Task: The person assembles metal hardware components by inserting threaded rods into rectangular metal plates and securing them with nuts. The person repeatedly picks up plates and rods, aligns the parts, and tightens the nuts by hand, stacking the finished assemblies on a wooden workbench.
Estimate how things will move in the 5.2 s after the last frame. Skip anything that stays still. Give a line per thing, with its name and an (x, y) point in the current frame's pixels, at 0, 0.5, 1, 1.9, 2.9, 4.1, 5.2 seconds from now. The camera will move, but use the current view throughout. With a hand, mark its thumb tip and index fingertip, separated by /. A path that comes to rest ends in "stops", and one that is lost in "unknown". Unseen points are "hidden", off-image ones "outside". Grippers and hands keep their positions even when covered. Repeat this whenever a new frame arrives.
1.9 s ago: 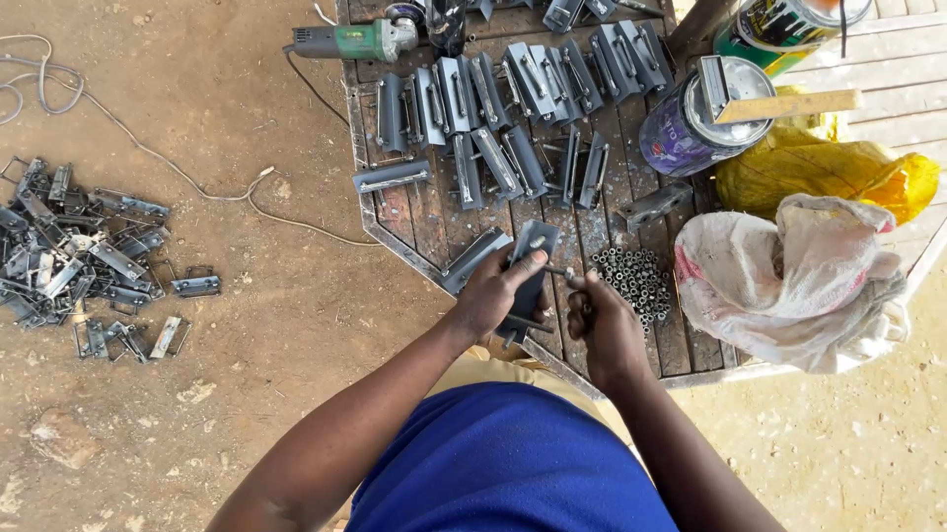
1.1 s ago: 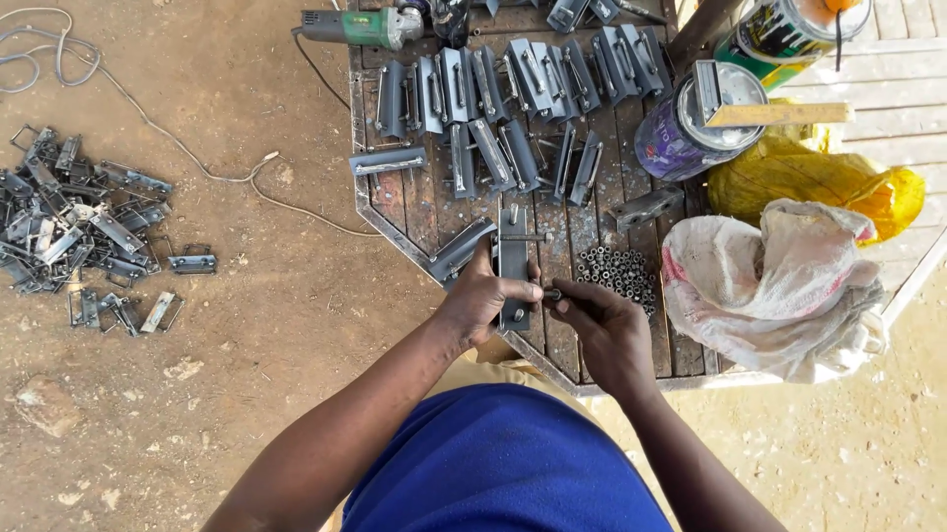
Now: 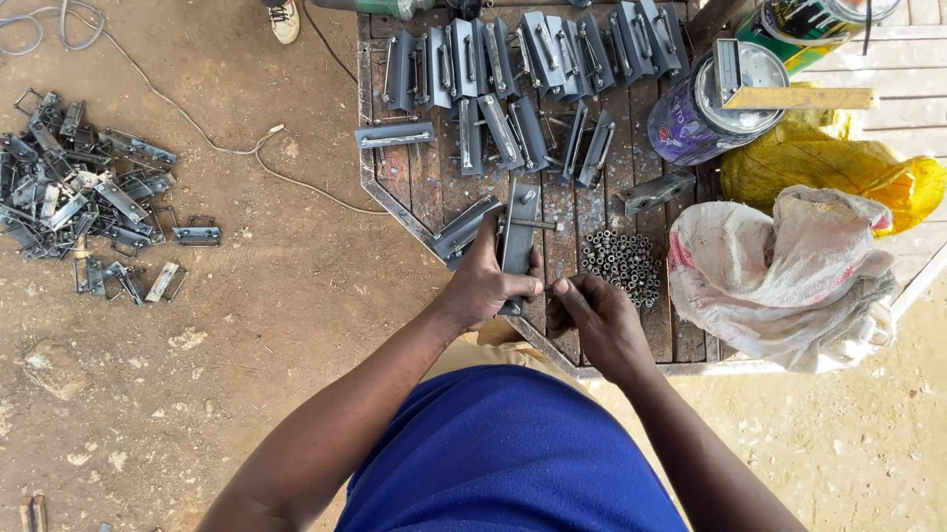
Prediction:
grey metal bracket with threaded rods: (518, 245) (537, 238) (537, 238) (532, 251) (538, 256) (523, 265) (529, 251)
left hand: (541, 287)/(524, 219) (558, 277)/(540, 200) (557, 271)/(545, 201) (542, 269)/(539, 212) (558, 240)/(551, 237) (539, 245)/(537, 248) (526, 205)/(522, 206)
right hand: (563, 283)/(550, 294) (573, 278)/(568, 287) (587, 253)/(572, 318) (560, 297)/(569, 285) (621, 331)/(638, 328) (639, 309)/(641, 311) (563, 221)/(568, 209)

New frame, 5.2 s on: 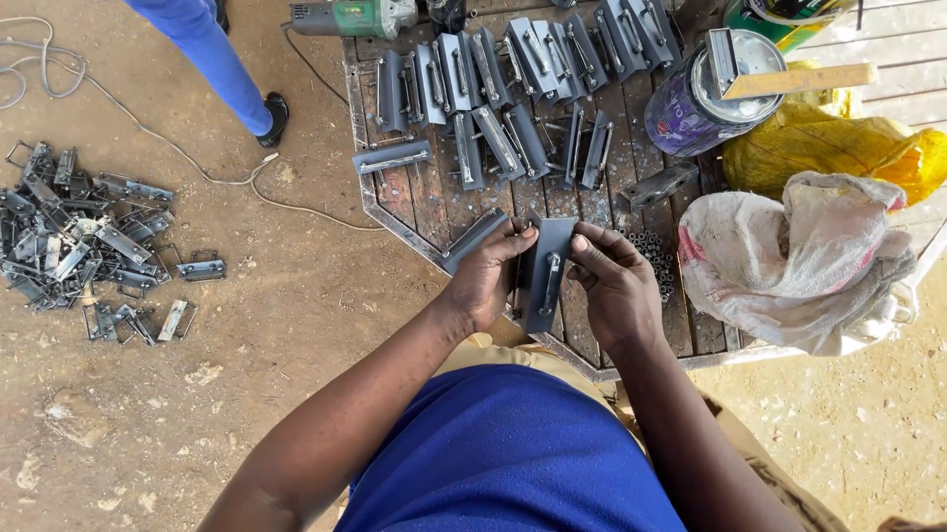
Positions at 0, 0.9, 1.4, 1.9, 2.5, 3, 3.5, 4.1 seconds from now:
grey metal bracket with threaded rods: (545, 275) (525, 280) (520, 287) stops
left hand: (537, 229)/(532, 229) (520, 218)/(532, 228) (520, 229)/(536, 238) (514, 228)/(528, 241) (525, 240)/(542, 248) (523, 235)/(540, 243) (531, 240)/(544, 250) (520, 235)/(536, 249)
right hand: (575, 242)/(579, 229) (563, 250)/(567, 235) (583, 230)/(567, 282) (551, 258)/(547, 258) (585, 243)/(556, 302) (584, 249)/(555, 292) (570, 257)/(555, 280) (595, 251)/(565, 271)

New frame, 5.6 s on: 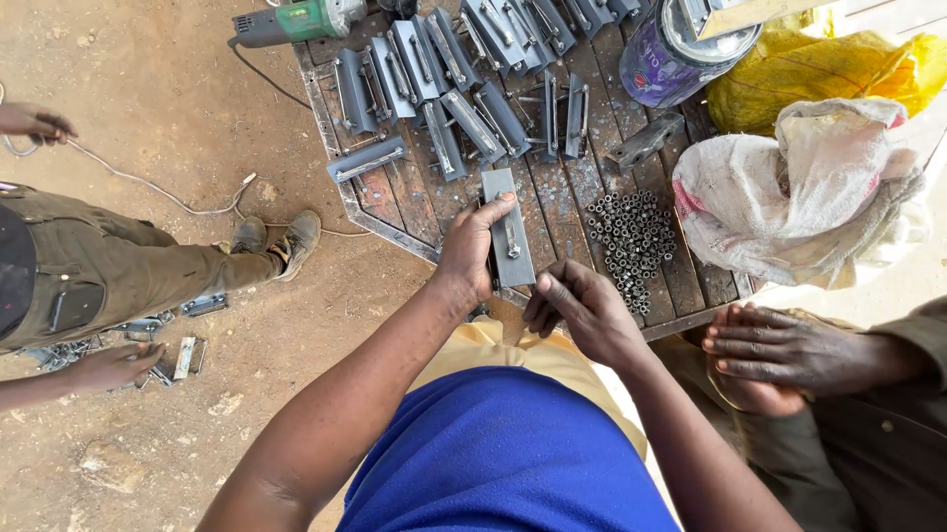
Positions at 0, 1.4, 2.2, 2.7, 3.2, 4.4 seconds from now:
grey metal bracket with threaded rods: (507, 232) (497, 237) (527, 260) (540, 268) (517, 250) (482, 238)
left hand: (518, 197)/(508, 201) (509, 206)/(501, 208) (538, 233)/(527, 235) (567, 241)/(546, 237) (544, 235)/(519, 224) (382, 174)/(375, 145)
right hand: (541, 281)/(532, 291) (532, 280)/(545, 298) (572, 301)/(573, 299) (579, 290)/(593, 327) (551, 270)/(557, 323) (502, 244)/(505, 256)

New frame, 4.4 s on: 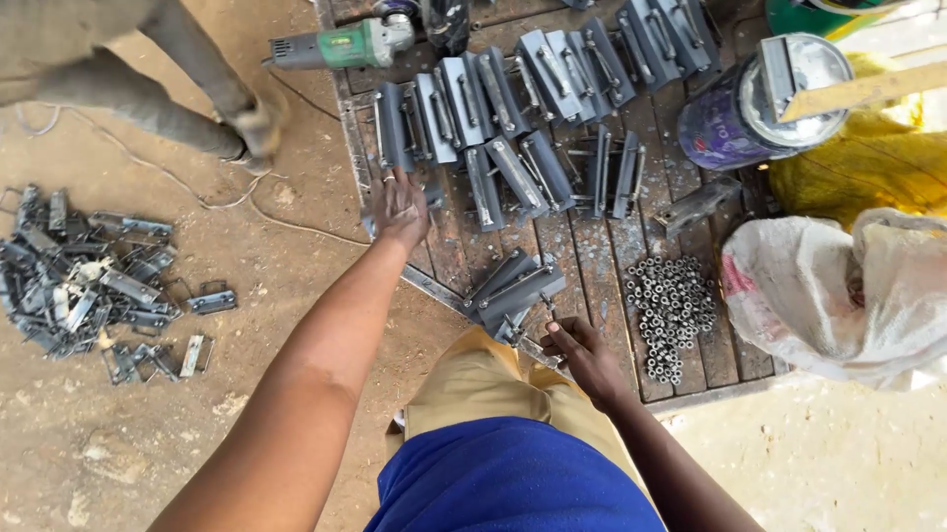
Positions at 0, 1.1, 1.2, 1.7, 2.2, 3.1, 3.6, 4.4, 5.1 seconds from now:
grey metal bracket with threaded rods: (402, 211) (569, 365) (575, 370) (620, 383) (623, 370) (612, 385) (647, 359) (660, 336) (661, 345)
left hand: (421, 224)/(415, 192) (586, 344)/(577, 336) (594, 349)/(584, 340) (653, 351)/(630, 343) (662, 342)/(624, 329) (672, 349)/(630, 346) (691, 361)/(649, 327) (696, 339)/(660, 310) (695, 340)/(662, 316)
right hand: (548, 325)/(546, 331) (682, 386)/(686, 376) (684, 385)/(687, 374) (722, 362)/(717, 363) (693, 371)/(692, 343) (672, 371)/(684, 352) (695, 331)/(706, 389) (720, 338)/(680, 363) (713, 336)/(691, 366)

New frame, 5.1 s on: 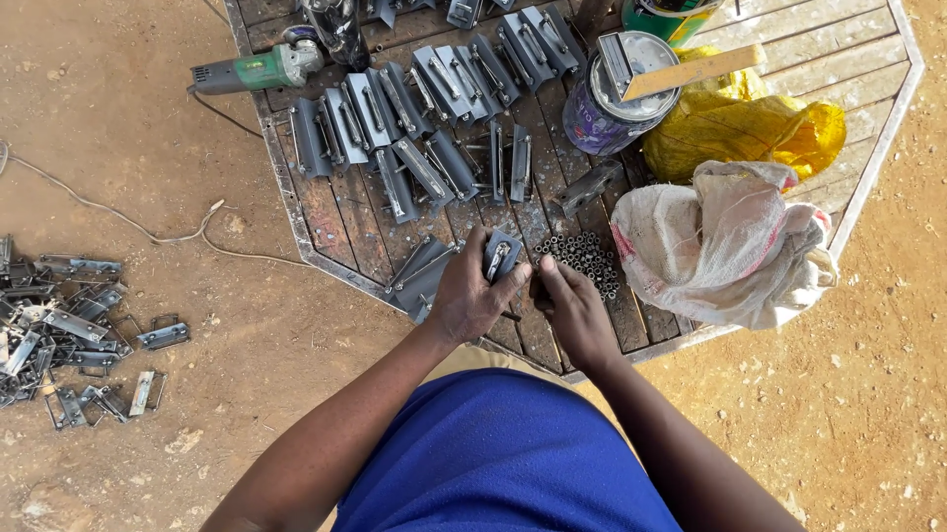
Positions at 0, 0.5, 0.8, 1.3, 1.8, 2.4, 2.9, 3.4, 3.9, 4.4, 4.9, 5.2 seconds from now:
grey metal bracket with threaded rods: (497, 267) (494, 274) (473, 286) (479, 285) (482, 283) (486, 289) (480, 296) (478, 298) (485, 300) (491, 306) (503, 312) (507, 320)
left hand: (524, 260)/(504, 248) (524, 271)/(500, 258) (513, 260)/(482, 252) (506, 299)/(470, 246) (508, 306)/(476, 246) (512, 310)/(486, 251) (504, 313)/(474, 263) (506, 303)/(478, 266) (506, 306)/(480, 271) (506, 306)/(482, 276) (516, 314)/(496, 286) (520, 309)/(507, 286)
right hand: (545, 259)/(534, 290) (553, 250)/(538, 303) (536, 301)/(519, 280) (531, 309)/(523, 286) (525, 302)/(520, 314) (532, 294)/(542, 351) (529, 297)/(537, 358) (526, 316)/(527, 327) (529, 335)/(534, 312) (544, 339)/(539, 322) (551, 355)/(552, 342) (552, 340)/(553, 349)

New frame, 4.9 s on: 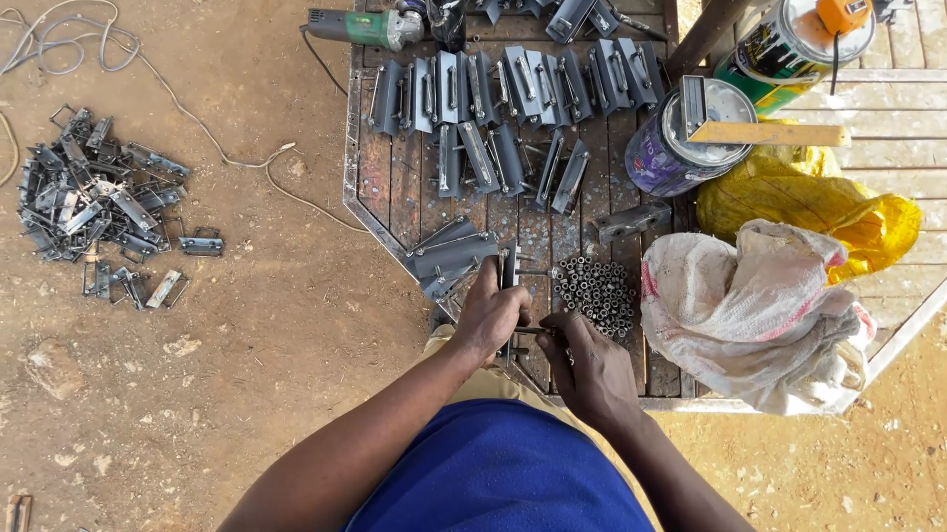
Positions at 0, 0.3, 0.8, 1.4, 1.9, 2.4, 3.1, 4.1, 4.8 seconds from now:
grey metal bracket with threaded rods: (509, 296) (511, 299) (497, 299) (474, 283) (473, 275) (455, 269) (467, 263) (492, 264) (489, 242)
left hand: (521, 299)/(511, 270) (526, 291)/(521, 269) (511, 250)/(495, 261) (482, 230)/(489, 246) (476, 217)/(489, 250) (463, 214)/(476, 237) (482, 205)/(491, 229) (511, 215)/(513, 218) (506, 197)/(507, 207)
right hand: (541, 340)/(546, 328) (546, 325)/(545, 338) (522, 337)/(529, 322) (597, 348)/(622, 357) (593, 350)/(606, 350) (606, 360)/(614, 351) (590, 375)/(587, 363) (552, 234)/(546, 228) (532, 230)/(536, 222)

